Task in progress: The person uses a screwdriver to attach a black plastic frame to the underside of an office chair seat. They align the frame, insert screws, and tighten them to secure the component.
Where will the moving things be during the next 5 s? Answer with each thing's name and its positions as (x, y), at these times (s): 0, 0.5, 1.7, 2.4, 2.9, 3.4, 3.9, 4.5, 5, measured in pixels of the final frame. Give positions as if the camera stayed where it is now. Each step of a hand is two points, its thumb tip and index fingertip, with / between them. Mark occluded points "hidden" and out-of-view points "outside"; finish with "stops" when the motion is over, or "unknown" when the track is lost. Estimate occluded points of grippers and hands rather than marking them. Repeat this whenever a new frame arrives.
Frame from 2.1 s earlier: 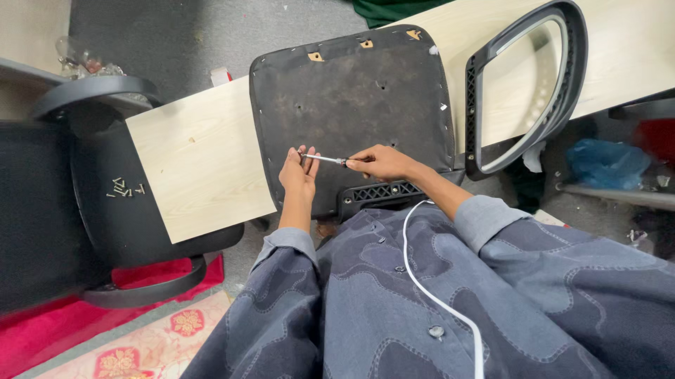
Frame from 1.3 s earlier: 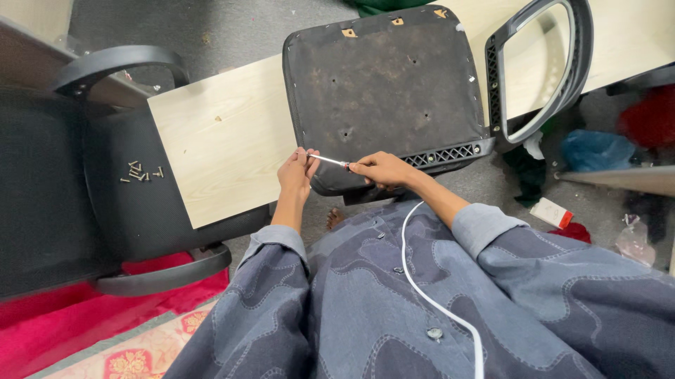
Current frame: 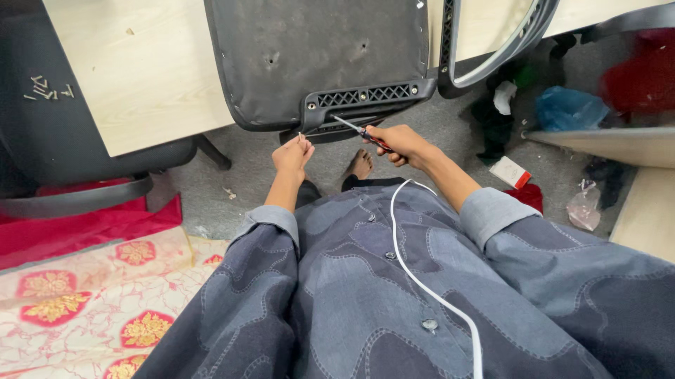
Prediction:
screwdriver with red and black handle: (365, 134) (368, 141) (372, 136) (371, 134) (372, 134) (367, 131) (368, 130) (358, 126) (336, 109)
small metal screw: (299, 136) (302, 122) (308, 106) stops
left hand: (304, 136)/(307, 135) (309, 123)/(303, 119) (307, 105)/(302, 106) (312, 111)/(304, 110) (312, 110)/(307, 108) (309, 110)/(307, 106) (310, 110)/(309, 106) (305, 120)/(299, 108) (311, 133)/(302, 124)
right hand: (370, 128)/(366, 144) (369, 133)/(371, 151) (374, 128)/(371, 145) (374, 128)/(371, 145) (375, 127)/(373, 144) (370, 125)/(375, 146) (370, 125)/(370, 143) (364, 128)/(365, 132) (337, 111)/(343, 108)

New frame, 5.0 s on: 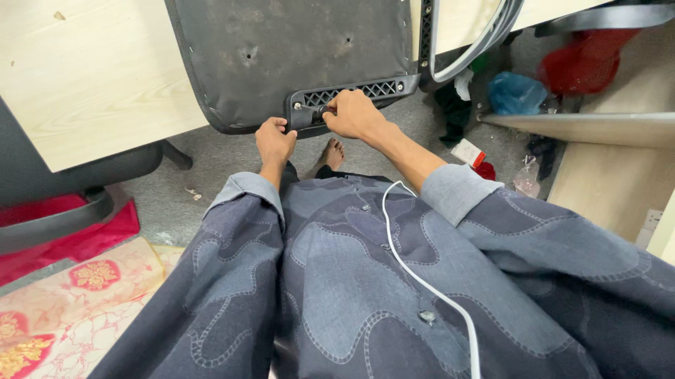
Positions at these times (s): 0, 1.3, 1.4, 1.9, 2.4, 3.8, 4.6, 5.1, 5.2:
screwdriver with red and black handle: (325, 112) (306, 109) (302, 106) (293, 104) (294, 99) (279, 75) stops
left hand: (293, 133)/(283, 123) (318, 122)/(305, 104) (314, 110)/(306, 99) (299, 110)/(305, 103) (306, 107)/(302, 96) (290, 88)/(280, 74) (284, 88)/(278, 73) (284, 82)/(278, 65) (285, 84)/(278, 63)
right hand: (327, 114)/(332, 110) (315, 115)/(317, 98) (308, 112)/(313, 98) (290, 109)/(303, 104) (301, 114)/(287, 100) (283, 88)/(280, 72) (279, 88)/(272, 72) (283, 89)/(261, 72) (284, 89)/(265, 72)

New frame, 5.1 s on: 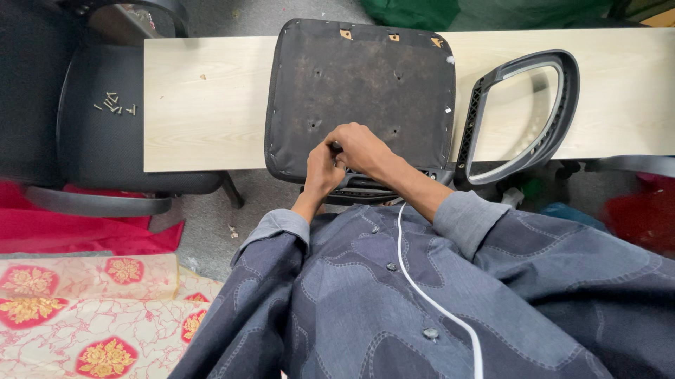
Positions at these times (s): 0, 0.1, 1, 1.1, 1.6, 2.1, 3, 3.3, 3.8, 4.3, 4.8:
screwdriver with red and black handle: (336, 149) (338, 148) (342, 146) (339, 154) (350, 154) (359, 157) (360, 178) (361, 183) (358, 180) (356, 180) (354, 173)
left hand: (341, 155)/(339, 143) (341, 156)/(340, 141) (349, 157)/(343, 146) (348, 156)/(346, 145) (327, 186)/(315, 176) (332, 188)/(320, 184) (355, 172)/(362, 180) (360, 172)/(363, 188) (351, 170)/(355, 177) stops
right hand: (340, 157)/(327, 142) (341, 158)/(330, 143) (346, 152)/(343, 141) (346, 161)/(335, 151) (350, 155)/(364, 162) (358, 170)/(352, 145) (362, 169)/(357, 182) (353, 180)/(368, 193) (350, 170)/(349, 177) (346, 166)/(343, 175) (348, 170)/(356, 187)

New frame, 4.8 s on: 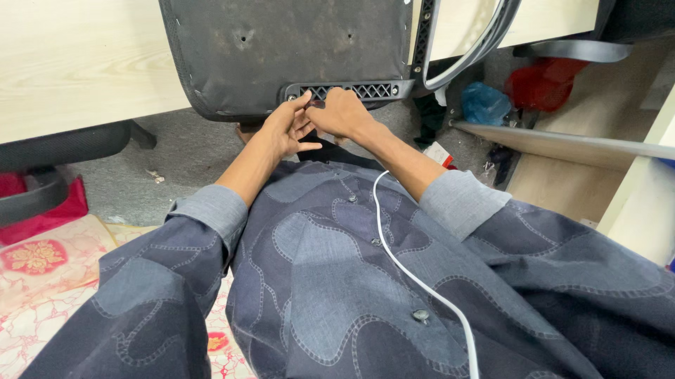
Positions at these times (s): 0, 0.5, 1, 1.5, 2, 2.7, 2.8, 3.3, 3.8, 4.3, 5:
screwdriver with red and black handle: (316, 104) (312, 112) (317, 106) (318, 113) (313, 113) (318, 110) (320, 108) (317, 105) (317, 105) (307, 101) (298, 103)
left hand: (308, 95)/(314, 106) (302, 101)/(309, 105) (304, 105)/(317, 108) (310, 106)/(314, 113) (313, 104)/(316, 113) (314, 101)/(319, 111) (314, 103)/(319, 112) (314, 98)/(319, 108) (315, 101)/(320, 107) (305, 100)/(315, 104) (290, 103)/(306, 102)
right hand: (312, 105)/(324, 127) (303, 101)/(315, 120) (319, 100)/(319, 112) (320, 112)/(334, 134) (310, 118)/(325, 131) (312, 115)/(331, 129) (316, 112)/(328, 128) (315, 111)/(325, 111) (310, 95)/(332, 106) (302, 101)/(324, 100) (302, 112)/(317, 103)

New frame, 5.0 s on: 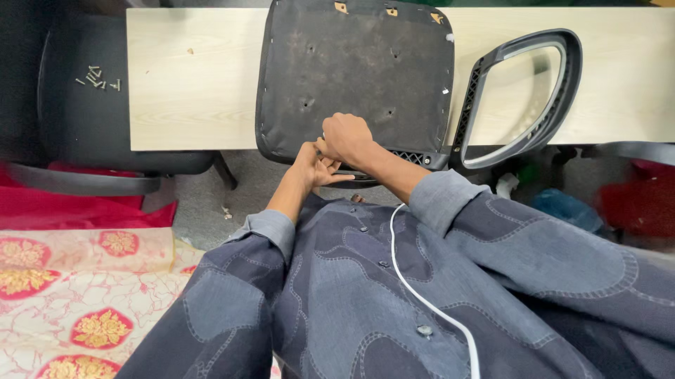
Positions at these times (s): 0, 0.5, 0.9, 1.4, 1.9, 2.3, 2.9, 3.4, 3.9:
left hand: (322, 145)/(335, 146) (315, 150)/(322, 156) (325, 143)/(323, 137) (328, 144)/(322, 134) (324, 144)/(321, 134) (324, 147)/(322, 139) (324, 147)/(316, 137) (331, 149)/(326, 136) (333, 149)/(326, 134)
right hand: (320, 143)/(335, 139) (322, 148)/(336, 142) (325, 148)/(331, 136) (322, 144)/(322, 138) (327, 148)/(317, 137) (324, 148)/(329, 142) (318, 152)/(327, 138) (328, 146)/(319, 142) (326, 143)/(336, 133)

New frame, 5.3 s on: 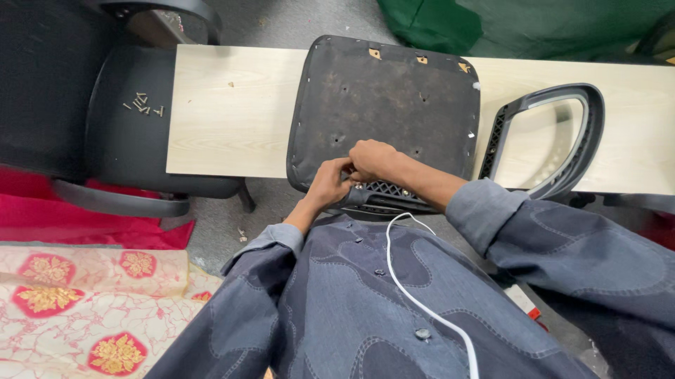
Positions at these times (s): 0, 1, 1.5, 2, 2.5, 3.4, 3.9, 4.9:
screwdriver with red and black handle: (349, 168) (378, 173) (379, 166) (382, 167) (382, 174) stops
left hand: (357, 179)/(356, 167) (380, 182)/(380, 173) (375, 174)/(382, 164) (382, 174)/(382, 167) (388, 185)/(384, 171) (383, 181)/(384, 168) (386, 183)/(384, 171) (382, 178)/(383, 175)
right hand: (354, 177)/(360, 167) (385, 178)/(391, 177) (382, 172)/(388, 169) (385, 172)/(392, 178) (386, 182)/(391, 188) (386, 175)/(392, 180) (385, 175)/(394, 186) (388, 182)/(396, 182)

